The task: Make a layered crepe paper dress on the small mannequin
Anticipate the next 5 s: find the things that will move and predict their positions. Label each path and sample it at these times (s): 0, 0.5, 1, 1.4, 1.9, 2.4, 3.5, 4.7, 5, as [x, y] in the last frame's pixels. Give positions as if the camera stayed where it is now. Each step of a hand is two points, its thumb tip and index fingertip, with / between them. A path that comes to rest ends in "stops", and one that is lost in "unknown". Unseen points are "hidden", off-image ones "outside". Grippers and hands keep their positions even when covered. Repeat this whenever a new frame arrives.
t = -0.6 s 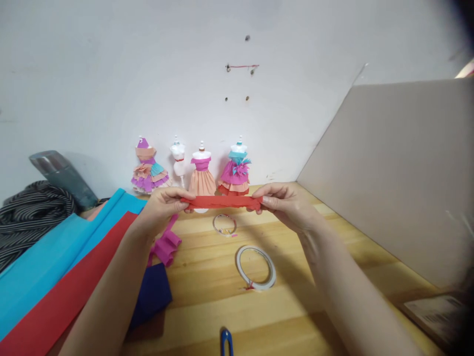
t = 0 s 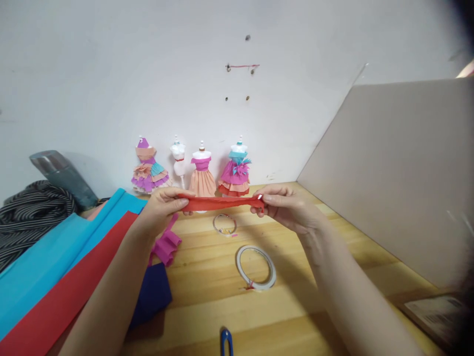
small red crepe paper strip: [222, 203] [223, 207] [224, 209] [224, 210] [221, 213] [228, 216] [226, 242] [230, 221] [230, 221]
left hand: [191, 202]/[192, 195] [185, 205]/[191, 200] [199, 206]/[199, 208] [198, 216]/[203, 204] [197, 222]/[195, 222] [199, 214]/[188, 214] [234, 227]/[226, 245] [214, 227]/[212, 230] [208, 232]/[208, 232]
right hand: [263, 199]/[257, 197] [260, 194]/[257, 203] [252, 203]/[259, 207] [252, 206]/[260, 205] [249, 205]/[246, 206] [251, 204]/[247, 204] [244, 220]/[241, 225] [247, 211]/[250, 215] [250, 210]/[251, 211]

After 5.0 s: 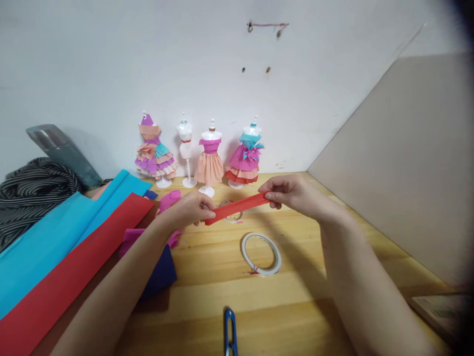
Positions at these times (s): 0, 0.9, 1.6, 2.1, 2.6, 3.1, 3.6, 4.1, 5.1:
small red crepe paper strip: [238, 207] [237, 193] [232, 187] [231, 188] [237, 190] [240, 191] [247, 194] [248, 223] [237, 215]
left hand: [215, 216]/[214, 217] [210, 197]/[209, 192] [196, 182]/[193, 178] [199, 185]/[195, 180] [209, 184]/[205, 191] [210, 202]/[207, 197] [226, 212]/[223, 213] [235, 190]/[247, 199] [239, 201]/[235, 217]
right hand: [261, 196]/[261, 198] [261, 191]/[262, 192] [265, 192]/[262, 190] [260, 189]/[263, 191] [263, 188]/[265, 187] [268, 184]/[269, 183] [273, 172]/[276, 173] [246, 193]/[246, 194] [247, 189]/[243, 191]

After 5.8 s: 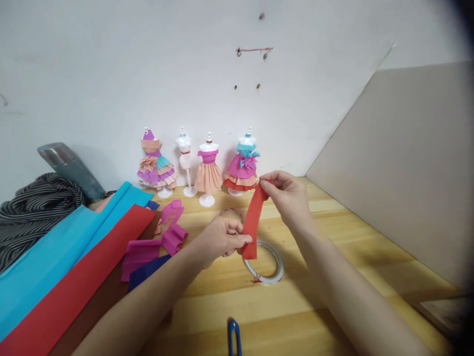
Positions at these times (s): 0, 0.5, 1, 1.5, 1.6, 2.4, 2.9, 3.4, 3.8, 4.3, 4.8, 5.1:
small red crepe paper strip: [253, 218] [255, 217] [251, 210] [256, 194] [258, 198] [248, 206] [247, 206] [248, 208] [248, 210] [249, 211] [243, 204] [243, 203]
left hand: [256, 239]/[247, 242] [252, 248]/[252, 247] [242, 238]/[237, 239] [227, 218]/[223, 223] [224, 221]/[221, 221] [241, 220]/[235, 227] [240, 226]/[239, 234] [240, 229]/[241, 237] [240, 229]/[245, 236] [240, 230]/[244, 235] [235, 213]/[233, 223] [235, 213]/[230, 221]
right hand: [259, 182]/[261, 181] [258, 183]/[260, 184] [259, 182]/[261, 182] [287, 169]/[289, 167] [280, 173]/[281, 172] [255, 186]/[255, 186] [250, 193]/[253, 197] [252, 195]/[252, 197] [254, 198]/[252, 198] [251, 200]/[248, 199] [250, 192]/[251, 189] [249, 192]/[249, 181]

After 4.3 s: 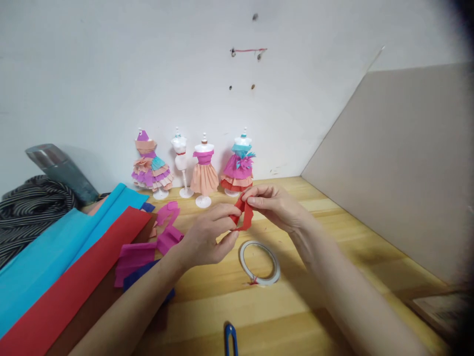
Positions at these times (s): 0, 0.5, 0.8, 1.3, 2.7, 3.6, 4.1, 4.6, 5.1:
small red crepe paper strip: [244, 213] [239, 206] [238, 204] [233, 211] [231, 212] [225, 216] [215, 210] stops
left hand: [236, 232]/[239, 237] [230, 214]/[229, 225] [230, 214]/[226, 223] [232, 215]/[228, 226] [230, 226]/[224, 232] [215, 198]/[215, 233] [216, 196]/[217, 213] [210, 192]/[214, 211] [222, 204]/[217, 213]
right hand: [246, 201]/[243, 200] [245, 194]/[247, 190] [245, 193]/[244, 182] [233, 205]/[229, 193] [233, 205]/[239, 207] [235, 206]/[229, 208] [222, 221]/[214, 222] stops

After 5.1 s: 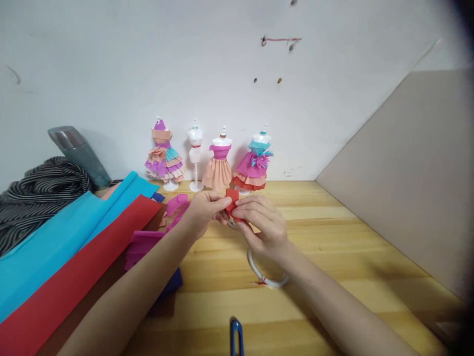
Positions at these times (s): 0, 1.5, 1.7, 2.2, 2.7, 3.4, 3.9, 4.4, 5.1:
small red crepe paper strip: [233, 202] [242, 216] [243, 212] [239, 209] [241, 204] [241, 208] [243, 212] [238, 202] [241, 201]
left hand: [239, 200]/[233, 208] [237, 212]/[229, 225] [246, 223]/[239, 226] [235, 212]/[225, 221] [235, 210]/[233, 217] [238, 215]/[231, 220] [240, 217]/[231, 218] [243, 208]/[234, 204] [245, 202]/[237, 205]
right hand: [238, 217]/[232, 220] [240, 213]/[239, 198] [239, 211]/[239, 198] [237, 214]/[238, 200] [243, 209]/[244, 212] [240, 212]/[248, 213] [240, 212]/[244, 213] [249, 206]/[248, 202] [247, 226]/[253, 225]

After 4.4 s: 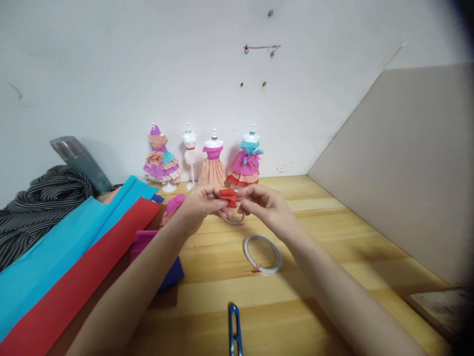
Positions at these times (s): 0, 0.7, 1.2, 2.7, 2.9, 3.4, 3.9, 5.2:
small red crepe paper strip: [229, 199] [231, 198] [232, 200] [224, 252] stops
blue thread snips: [235, 335] [235, 335] [234, 352] [255, 270] [252, 269] [249, 268] stops
left hand: [233, 204]/[226, 200] [234, 198]/[228, 201] [229, 199]/[224, 203] [225, 250]/[221, 254] [228, 251]/[223, 255] [228, 251]/[224, 257] [226, 249]/[224, 256] [227, 252]/[225, 251]
right hand: [239, 201]/[239, 198] [237, 219]/[243, 218] [241, 353]/outside [242, 267]/[243, 272] [240, 268]/[241, 275] [239, 269]/[241, 280] stops

